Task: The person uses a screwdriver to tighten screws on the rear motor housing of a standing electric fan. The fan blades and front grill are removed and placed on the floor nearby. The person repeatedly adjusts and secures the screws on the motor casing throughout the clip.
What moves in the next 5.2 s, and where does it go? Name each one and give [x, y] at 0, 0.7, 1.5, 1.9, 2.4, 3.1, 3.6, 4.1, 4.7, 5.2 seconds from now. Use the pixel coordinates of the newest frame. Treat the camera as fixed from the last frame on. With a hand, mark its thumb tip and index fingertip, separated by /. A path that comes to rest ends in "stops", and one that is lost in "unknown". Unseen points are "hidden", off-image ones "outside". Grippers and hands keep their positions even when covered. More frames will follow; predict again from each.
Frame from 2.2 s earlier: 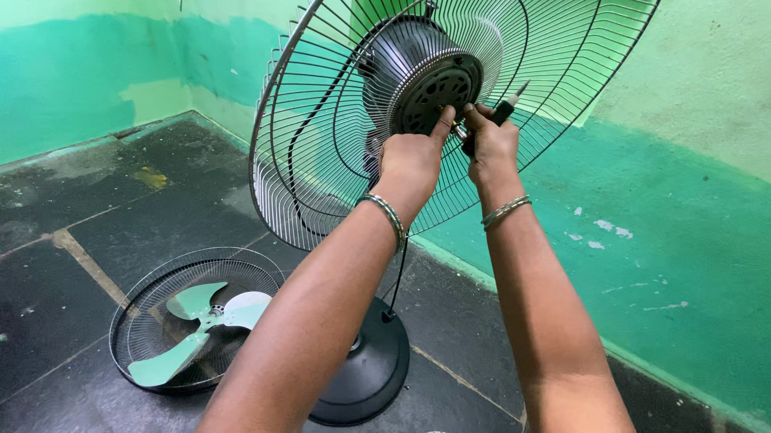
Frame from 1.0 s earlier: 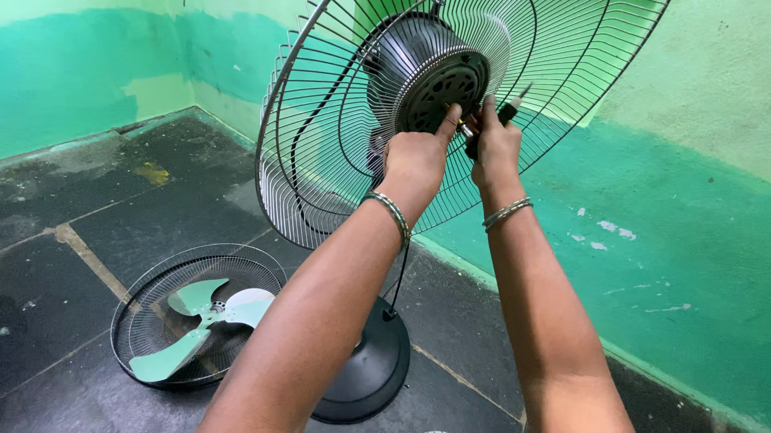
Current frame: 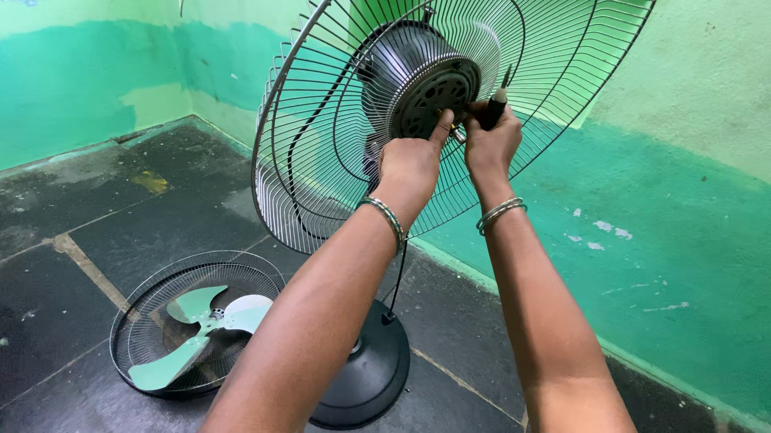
black-handled screwdriver: [494, 111] [498, 110] [496, 76] [483, 69] [484, 71] [485, 181] [434, 261] [415, 272] [400, 281] [393, 276]
left hand: [419, 164]/[443, 108] [418, 167]/[443, 108] [417, 161]/[441, 108] [416, 165]/[440, 110] [415, 167]/[438, 109] [406, 169]/[421, 106] [388, 277]/[393, 273] [373, 295]/[373, 290] [369, 306]/[376, 301] [375, 291]/[380, 275]
right hand: [469, 112]/[474, 107] [470, 110]/[476, 108] [458, 63]/[460, 73] [454, 66]/[461, 78] [452, 66]/[458, 77] [465, 170]/[457, 177] [419, 266]/[413, 259] [404, 277]/[404, 284] [396, 288]/[400, 289] [389, 287]/[386, 277]

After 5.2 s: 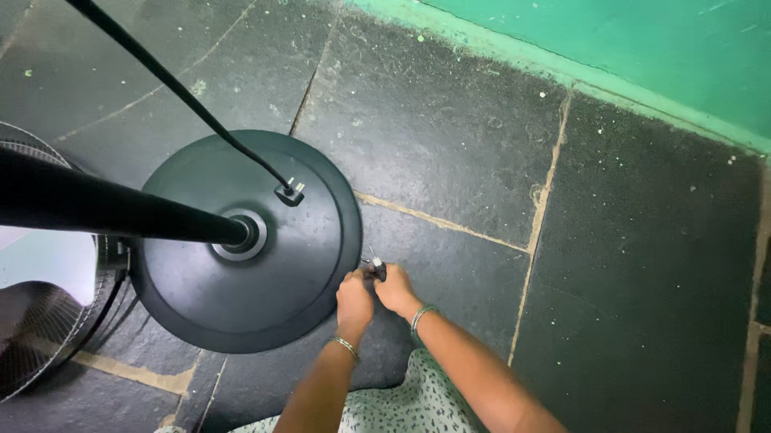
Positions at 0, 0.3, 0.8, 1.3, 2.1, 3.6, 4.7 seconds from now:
black-handled screwdriver: [379, 269] [380, 268] [392, 260] [432, 297] [423, 110] [443, 88] [447, 84]
small metal screw: [365, 262] [362, 259] [385, 408] stops
left hand: [362, 285]/[366, 269] [361, 289]/[359, 263] [368, 294]/[365, 267] [371, 309]/[376, 282] [391, 164]/[403, 113] [404, 155]/[422, 111] [408, 152]/[426, 108]
right hand: [376, 280]/[372, 271] [376, 277]/[371, 263] [384, 263]/[391, 259] [428, 306]/[428, 309] [436, 118]/[438, 109] [454, 87]/[452, 97] [456, 83]/[459, 86]

